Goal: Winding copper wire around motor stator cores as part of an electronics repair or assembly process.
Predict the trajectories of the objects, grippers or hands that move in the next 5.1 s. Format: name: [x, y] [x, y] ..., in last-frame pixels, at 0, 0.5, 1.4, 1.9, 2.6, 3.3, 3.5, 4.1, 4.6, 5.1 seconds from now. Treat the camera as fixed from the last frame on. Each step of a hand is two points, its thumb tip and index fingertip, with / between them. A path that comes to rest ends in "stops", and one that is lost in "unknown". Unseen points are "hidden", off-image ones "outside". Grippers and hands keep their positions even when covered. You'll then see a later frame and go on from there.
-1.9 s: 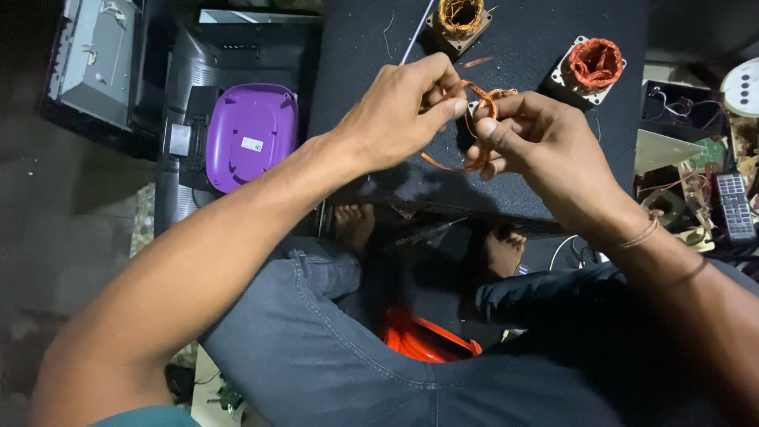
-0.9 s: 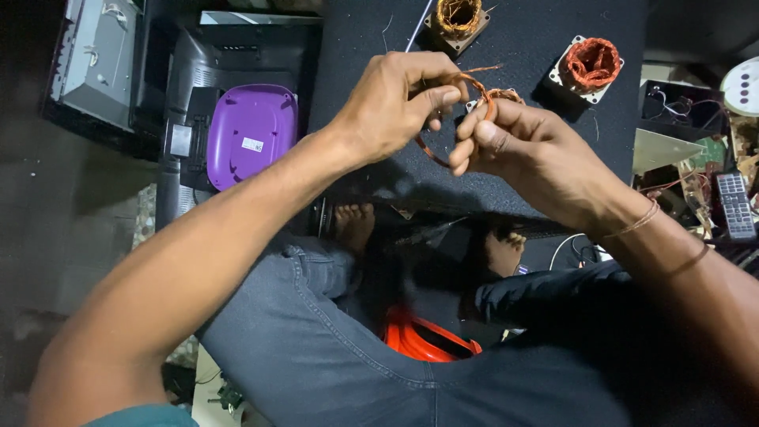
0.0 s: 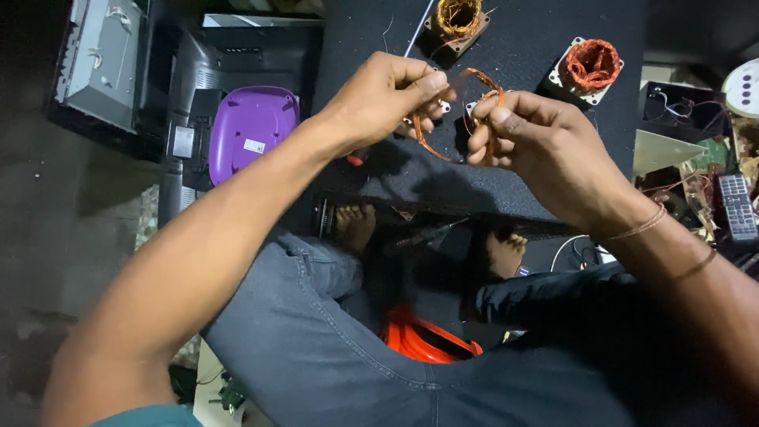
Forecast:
loose copper wire coil: [457, 119] [471, 158] [483, 148] [471, 165] [490, 153] [486, 141] [482, 135] [553, 67] [459, 163] [481, 148]
left hand: [446, 77]/[447, 106] [462, 109]/[457, 126] [462, 60]/[464, 75] [461, 42]/[464, 47] [505, 86]/[499, 113] [507, 85]/[492, 100] [492, 66]/[473, 84] [427, 21]/[409, 47] [436, 0]/[443, 35] [494, 55]/[498, 97]
right hand: [493, 110]/[475, 118] [491, 108]/[487, 130] [494, 115]/[493, 128] [464, 150]/[466, 162] [467, 140]/[467, 141] [482, 129]/[474, 147] [501, 124]/[486, 135] [582, 67]/[562, 76] [479, 117]/[467, 155] [499, 92]/[487, 126]

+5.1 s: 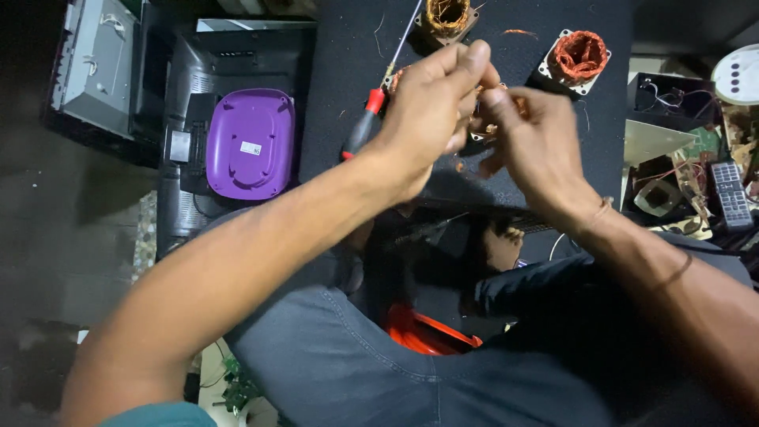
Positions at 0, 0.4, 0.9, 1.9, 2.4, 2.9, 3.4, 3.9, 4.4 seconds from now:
loose copper wire coil: [477, 140] [562, 77] [540, 91] hidden hidden hidden hidden hidden hidden
copper-wound stator with blue lead: [486, 114] [486, 114] [486, 114] [486, 114] [488, 116] [479, 114] [542, 84] [548, 83] [544, 73]
left hand: [486, 47]/[491, 89] [447, 27]/[460, 65] [368, 1]/[340, 33] [310, 186]/[310, 210] [332, 215]/[317, 210] [474, 175]/[453, 97] [487, 120]/[488, 148] [488, 112]/[485, 145] [464, 95]/[450, 111]
right hand: [492, 85]/[482, 119] [576, 39]/[554, 72] [565, 61]/[559, 75] [500, 169]/[518, 83] [485, 157]/[486, 91] [465, 167]/[476, 83] [501, 131]/[523, 71] [509, 129]/[507, 77] [528, 120]/[507, 58]

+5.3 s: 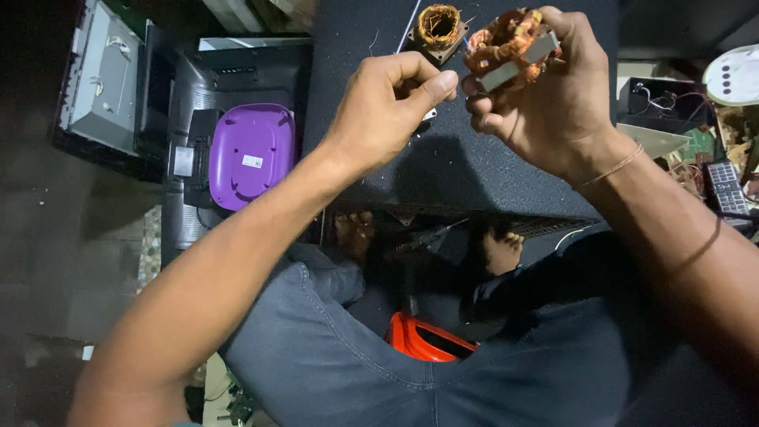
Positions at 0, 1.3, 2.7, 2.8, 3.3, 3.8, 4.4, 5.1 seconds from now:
loose copper wire coil: hidden [386, 224] [404, 225] [402, 228] [394, 217] [397, 212] [394, 218] [391, 217]
copper-wound stator with blue lead: [510, 52] [462, 136] [516, 39] [523, 41] [536, 48] [572, 44] [565, 62] [466, 146]
left hand: [453, 78]/[449, 100] [441, 85]/[430, 97] [461, 107]/[454, 122] [465, 108]/[457, 125] [475, 100]/[472, 120] [469, 101]/[449, 128] [469, 85]/[450, 114] [448, 95]/[436, 119]
right hand: [538, 13]/[483, 53] [461, 106]/[458, 117] [560, 19]/[507, 32] [570, 11]/[506, 43] outside/[516, 47] outside/[515, 55] [573, 6]/[496, 73] [462, 112]/[453, 125]

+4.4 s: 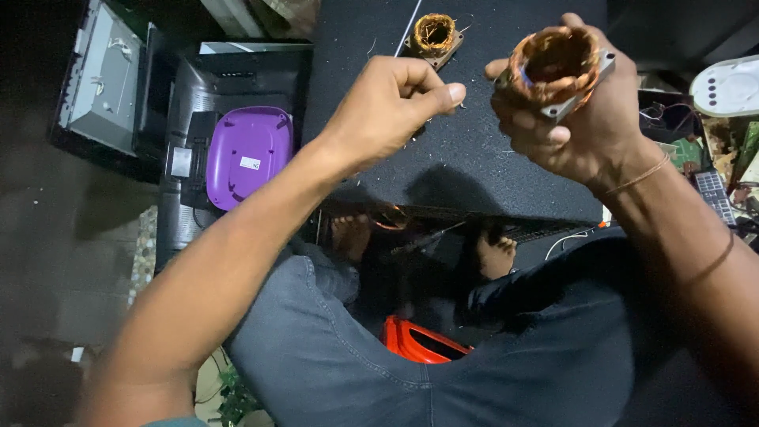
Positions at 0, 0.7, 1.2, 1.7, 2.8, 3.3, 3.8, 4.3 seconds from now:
loose copper wire coil: [390, 217] [387, 217] [386, 216] [389, 212] hidden [396, 182] [378, 139] [398, 109]
copper-wound stator with blue lead: [554, 70] [460, 149] [469, 105] [486, 74] [532, 69] [530, 81] [520, 99] [461, 157]
left hand: [463, 90]/[445, 118] [443, 99]/[432, 123] [450, 101]/[447, 118] [459, 107]/[458, 120] [463, 117]/[454, 131] [461, 130]/[446, 142] [440, 114]/[416, 127] [435, 114]/[413, 120]
right hand: [561, 18]/[489, 78] [457, 116]/[448, 128] [467, 89]/[474, 79] [509, 51]/[492, 45] [561, 16]/[502, 80] [534, 23]/[489, 103] [525, 39]/[459, 106] [453, 133]/[445, 143]

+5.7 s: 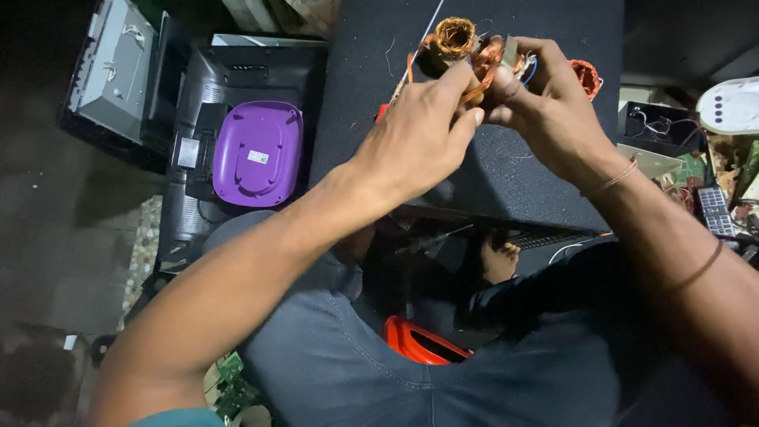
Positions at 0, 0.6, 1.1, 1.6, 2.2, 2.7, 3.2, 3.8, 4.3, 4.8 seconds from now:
loose copper wire coil: [457, 83] [495, 84] [464, 82] [484, 79] [530, 71] [515, 116] [500, 87] [534, 110] [559, 205] [540, 112]
copper-wound stator with blue lead: [500, 66] [518, 41] [493, 36] [491, 33] [532, 33] [562, 27] [538, 33] [573, 20] [596, 27] [664, 34]
left hand: [476, 114]/[464, 109] [505, 95]/[484, 107] [465, 63]/[468, 86] [460, 54]/[463, 87] [523, 91]/[457, 132] [529, 159]/[457, 177] [536, 91]/[506, 112] [543, 131]/[509, 161] [585, 276]/[530, 262] [506, 122]/[458, 200]
right hand: [496, 72]/[499, 49] [503, 62]/[519, 21] [474, 61]/[499, 15] [469, 56]/[493, 12] [539, 21]/[534, 21] [577, 8]/[562, 13] [573, 17]/[554, 7] outside/[572, 5] [631, 14]/[616, 19] [698, 14]/[683, 38]

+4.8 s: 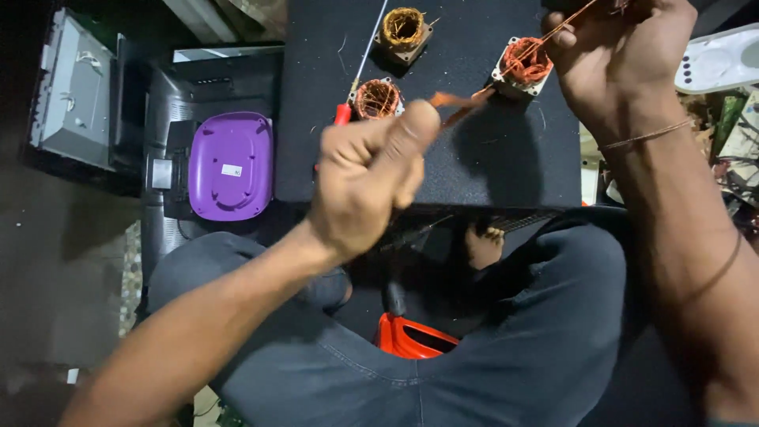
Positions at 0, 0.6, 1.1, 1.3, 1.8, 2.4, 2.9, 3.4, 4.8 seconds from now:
loose copper wire coil: [457, 104] [376, 18] [396, 40] [401, 52] [388, 73] [400, 108] [407, 128] hidden [407, 218]
copper-wound stator with blue lead: [599, 6] [525, 47] [442, 131] [429, 152] [429, 116] [429, 132] [430, 143] hidden [419, 133]
left hand: [420, 120]/[394, 201] outside/[309, 53] [352, 3]/[349, 48] outside/[333, 56] [383, 18]/[352, 98] [445, 103]/[439, 164] [416, 131]/[418, 160] [424, 139]/[432, 172] [421, 249]/[391, 271]
right hand: outside/[617, 8] outside/[495, 38] [466, 83]/[418, 131] [439, 156]/[410, 122] [426, 150]/[419, 95] [418, 159]/[417, 133] [396, 170]/[411, 103] [411, 169]/[415, 113] [405, 168]/[413, 108]

